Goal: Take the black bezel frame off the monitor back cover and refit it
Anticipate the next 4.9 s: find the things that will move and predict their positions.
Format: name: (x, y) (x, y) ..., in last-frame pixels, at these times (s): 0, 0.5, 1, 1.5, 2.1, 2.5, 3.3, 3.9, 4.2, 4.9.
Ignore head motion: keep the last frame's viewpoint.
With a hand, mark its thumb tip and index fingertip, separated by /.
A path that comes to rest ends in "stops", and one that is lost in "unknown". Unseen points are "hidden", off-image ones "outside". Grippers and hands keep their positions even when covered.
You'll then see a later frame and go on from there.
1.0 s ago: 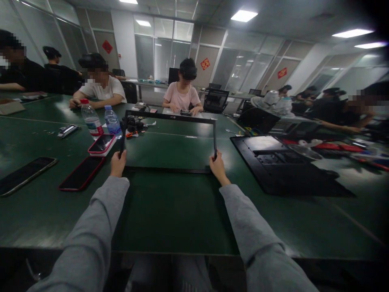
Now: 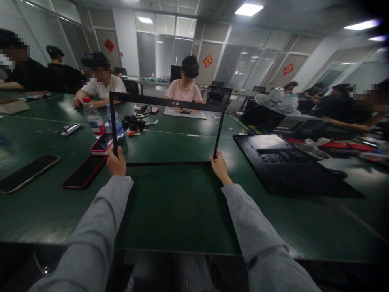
black monitor bezel frame: (167, 134) (170, 136) (168, 151) (169, 152) (161, 156) (156, 157) (173, 138) (177, 139) stops
left hand: (120, 148)/(117, 149) (126, 149)/(124, 151) (128, 156)/(126, 154) (129, 158)/(126, 156) (118, 168)/(113, 167) unknown
right hand: (211, 156)/(213, 152) (213, 156)/(216, 152) (212, 158)/(210, 156) (213, 159)/(211, 155) (207, 157)/(205, 154) (202, 158)/(199, 154) (216, 154)/(217, 152) (219, 155)/(219, 157) stops

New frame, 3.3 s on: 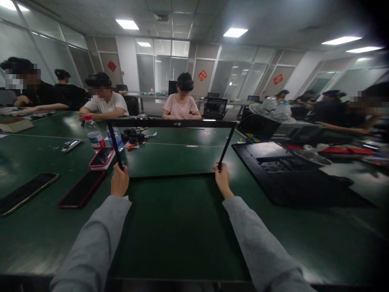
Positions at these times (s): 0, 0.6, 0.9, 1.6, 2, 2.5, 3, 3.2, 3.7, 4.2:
black monitor bezel frame: (171, 151) (175, 151) (176, 152) (175, 150) (170, 150) (170, 151) (170, 155) (171, 160) (170, 165) (170, 164)
left hand: (126, 168)/(122, 163) (115, 163)/(118, 163) (115, 166)/(113, 161) unknown
right hand: (215, 165)/(216, 163) (218, 166)/(218, 168) (218, 167)/(219, 168) (218, 165)/(219, 167) (217, 166)/(218, 165) (214, 166)/(216, 167) (214, 169)/(216, 164) (214, 169)/(214, 165) (214, 172)/(213, 169) (214, 174)/(212, 170)

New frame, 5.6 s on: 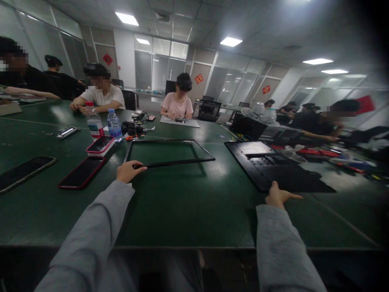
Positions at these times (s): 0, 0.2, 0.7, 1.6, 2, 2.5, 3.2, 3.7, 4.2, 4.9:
black monitor bezel frame: (167, 152) (167, 148) (168, 134) (174, 148) (174, 150) (171, 152) stops
black monitor back cover: hidden (270, 167) (227, 159) (175, 152) stops
left hand: (145, 167)/(141, 166) (144, 166)/(140, 164) (142, 159)/(138, 158) (146, 166)/(142, 163) (146, 168)/(144, 165) (133, 157)/(128, 152) (126, 157)/(123, 154) (125, 159)/(122, 157) (141, 157)/(137, 150) (159, 161)/(163, 158)

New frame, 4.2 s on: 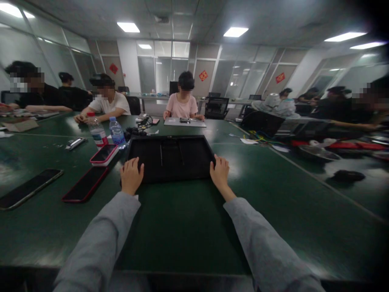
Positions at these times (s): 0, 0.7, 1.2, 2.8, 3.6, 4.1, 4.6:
black monitor bezel frame: (170, 158) (172, 158) (169, 158) hidden (295, 146) (209, 139) (172, 148)
black monitor back cover: (170, 159) (170, 159) (167, 160) hidden (294, 173) stops
left hand: (142, 165)/(138, 158) (162, 169)/(165, 165) (126, 165)/(123, 165) (124, 167)/(123, 164) (124, 166)/(123, 163) (128, 161)/(124, 157) (127, 162)/(126, 161)
right hand: (214, 163)/(215, 156) (182, 168)/(179, 161) (216, 167)/(215, 161) unknown

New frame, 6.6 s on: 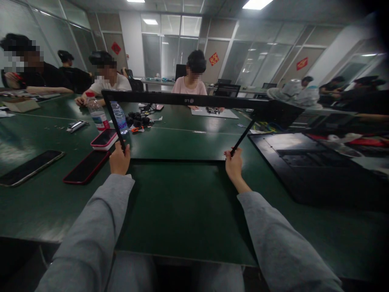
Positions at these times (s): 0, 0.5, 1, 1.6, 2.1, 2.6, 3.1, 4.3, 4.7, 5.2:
black monitor bezel frame: (179, 132) (179, 129) (174, 147) (174, 150) (173, 142) (179, 129) (178, 133) (175, 132) (175, 146) (174, 149)
left hand: (128, 146)/(124, 141) (129, 148)/(122, 141) (131, 155)/(129, 154) (132, 156)/(129, 154) (129, 150)/(126, 145) (125, 144)/(115, 137) (130, 147)/(124, 141) (130, 148)/(123, 142) (131, 154)/(129, 153) (132, 156)/(128, 154)
right hand: (228, 152)/(231, 148) (224, 154)/(225, 149) (223, 157)/(221, 156) (222, 159)/(222, 156) (222, 155)/(222, 152) (225, 153)/(227, 150) (225, 152)/(227, 151) (224, 154)/(225, 150) (223, 155)/(223, 153) (222, 158)/(221, 157)

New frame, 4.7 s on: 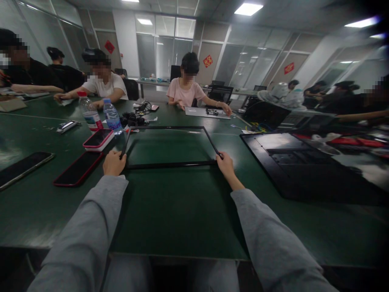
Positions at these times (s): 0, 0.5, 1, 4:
black monitor bezel frame: (170, 146) (169, 150) (169, 150) (177, 119)
left hand: (125, 155)/(123, 153) (126, 156)/(123, 154) (126, 156)/(123, 154) (142, 151)/(140, 150)

